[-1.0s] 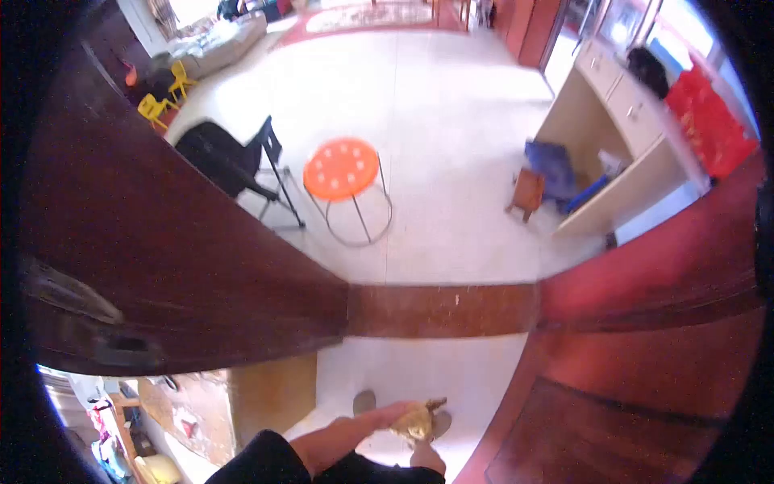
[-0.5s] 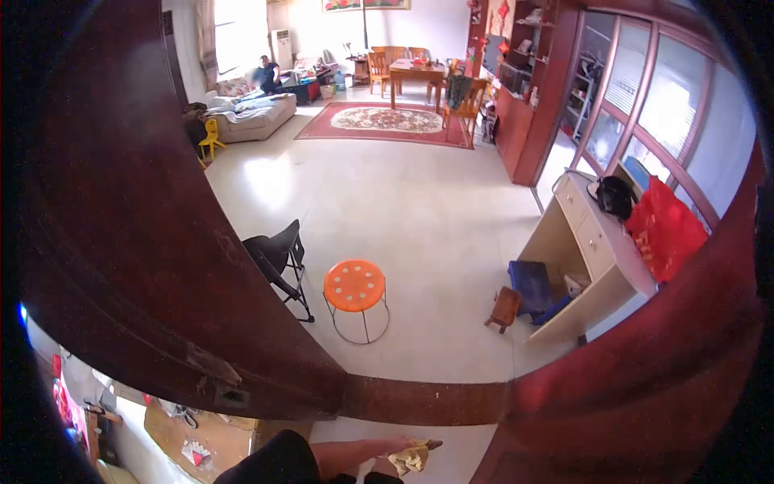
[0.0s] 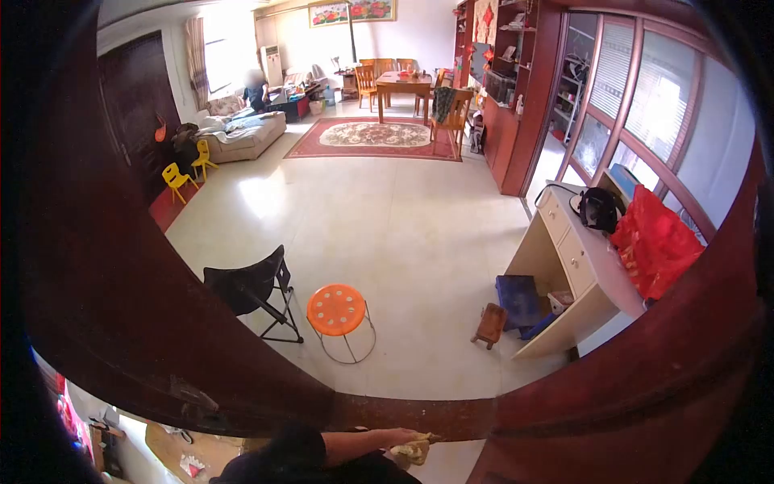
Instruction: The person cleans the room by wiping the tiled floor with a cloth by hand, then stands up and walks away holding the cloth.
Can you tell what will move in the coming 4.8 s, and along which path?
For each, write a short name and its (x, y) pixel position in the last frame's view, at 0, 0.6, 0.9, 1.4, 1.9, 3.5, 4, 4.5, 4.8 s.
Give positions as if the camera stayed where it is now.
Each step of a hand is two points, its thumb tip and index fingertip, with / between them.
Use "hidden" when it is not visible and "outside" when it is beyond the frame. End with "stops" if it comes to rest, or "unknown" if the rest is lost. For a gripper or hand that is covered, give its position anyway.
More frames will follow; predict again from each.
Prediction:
crumpled yellow cloth: (412, 450) (421, 392) (398, 336) (410, 313) (468, 282) hidden (379, 185) (385, 151) (414, 141)
left hand: (420, 427)/(425, 433) (419, 380)/(423, 387) (405, 336)/(407, 343) (412, 324)/(419, 322) (472, 279)/(474, 285) unknown
right hand: (462, 424)/(459, 425) (465, 376)/(462, 377) (466, 350)/(463, 352) (472, 315)/(470, 318) (482, 281)/(480, 284) unknown

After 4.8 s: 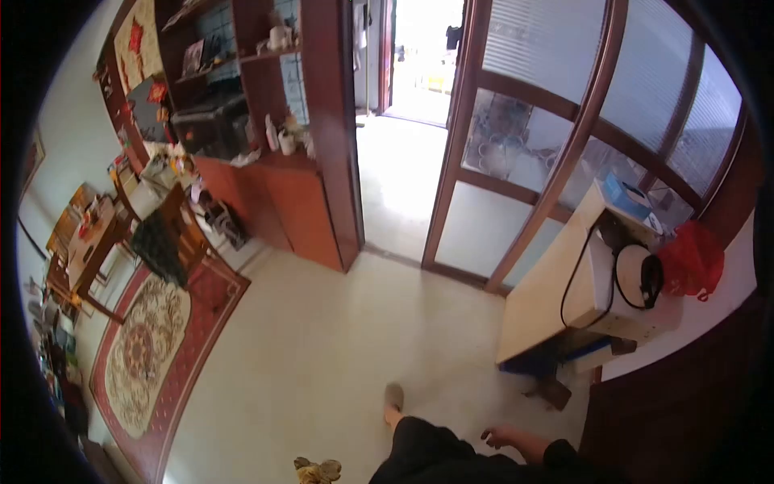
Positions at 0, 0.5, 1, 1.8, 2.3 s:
crumpled yellow cloth: (317, 471) (324, 332) (346, 238) (409, 161) (414, 148)
left hand: (325, 444)/(331, 440) (320, 327)/(327, 325) (338, 230)/(348, 233) (406, 158)/(410, 160) (412, 146)/(418, 148)
right hand: (485, 444)/(482, 440) (455, 339)/(454, 340) (429, 299)/(431, 302) (435, 185)/(436, 189) (414, 173)/(415, 177)

